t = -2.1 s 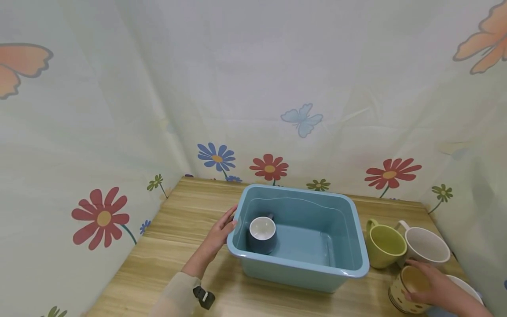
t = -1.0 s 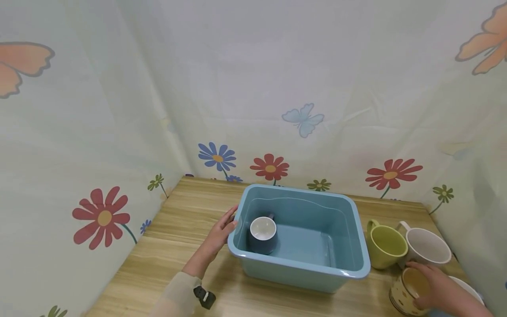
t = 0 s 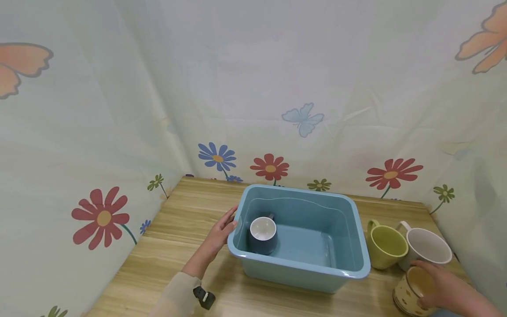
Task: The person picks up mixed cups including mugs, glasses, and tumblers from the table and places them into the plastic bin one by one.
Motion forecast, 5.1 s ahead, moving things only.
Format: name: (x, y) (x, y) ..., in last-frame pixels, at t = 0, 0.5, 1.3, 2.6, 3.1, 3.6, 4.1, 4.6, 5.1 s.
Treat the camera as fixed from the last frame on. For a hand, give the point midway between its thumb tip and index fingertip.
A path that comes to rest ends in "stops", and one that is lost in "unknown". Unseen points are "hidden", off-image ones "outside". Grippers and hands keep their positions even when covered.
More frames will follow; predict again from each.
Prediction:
cream patterned mug with dark rim: (414, 291) (418, 292) (420, 287) (420, 273) (420, 262) (422, 253) (419, 244) (412, 235) (400, 227)
right hand: (405, 279) (408, 280) (410, 276) (410, 259) (413, 250) (415, 242) (412, 234) (407, 225) (393, 219)

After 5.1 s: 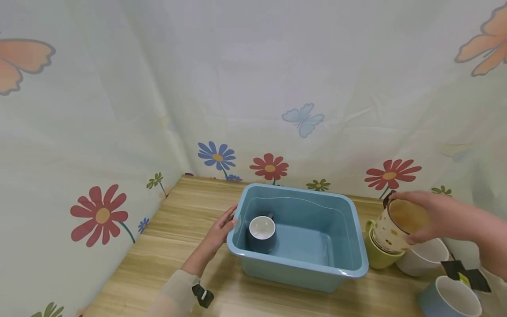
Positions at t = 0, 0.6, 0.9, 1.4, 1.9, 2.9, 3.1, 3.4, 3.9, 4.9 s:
cream patterned mug with dark rim: (398, 227) (385, 218) (377, 215) (361, 211) (343, 212) (323, 212) (321, 212) (317, 211) (310, 213) (304, 219)
right hand: (392, 219) (376, 211) (367, 209) (350, 206) (332, 207) (312, 206) (310, 205) (306, 205) (300, 206) (293, 212)

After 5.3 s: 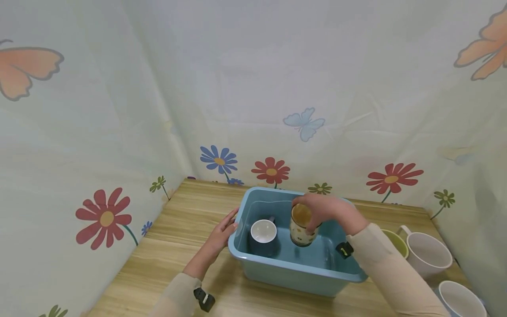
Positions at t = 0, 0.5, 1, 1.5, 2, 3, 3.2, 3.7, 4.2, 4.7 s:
cream patterned mug with dark rim: (303, 225) (300, 227) (298, 229) (296, 231) (295, 233) (292, 233) stops
right hand: (292, 218) (289, 221) (287, 222) (285, 224) (284, 226) (282, 226) (281, 227) stops

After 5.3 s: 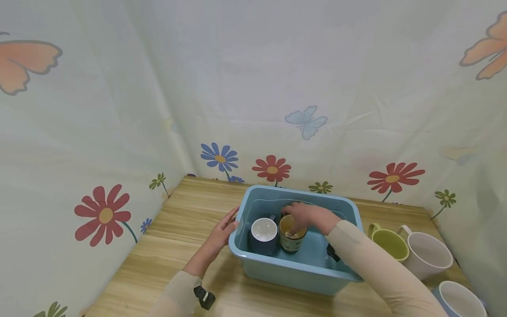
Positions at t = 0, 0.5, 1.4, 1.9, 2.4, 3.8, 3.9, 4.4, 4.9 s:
right hand: (279, 223) (279, 218) (285, 209) (302, 210) (320, 214) (355, 223) (357, 225) (366, 231) (374, 240)

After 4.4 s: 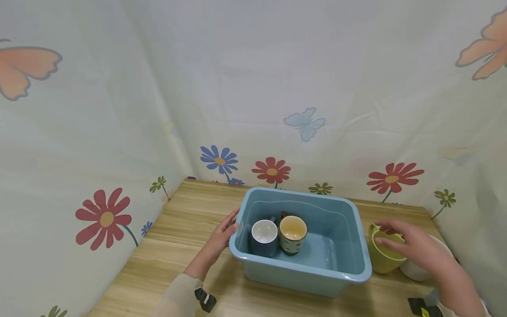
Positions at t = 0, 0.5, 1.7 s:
right hand: (366, 232) (374, 241) (409, 267)

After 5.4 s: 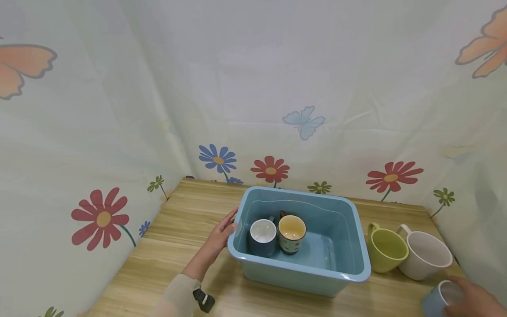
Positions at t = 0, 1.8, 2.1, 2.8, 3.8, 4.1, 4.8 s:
light blue mug with white interior: hidden hidden hidden (439, 271) (426, 248) (421, 240) (401, 229)

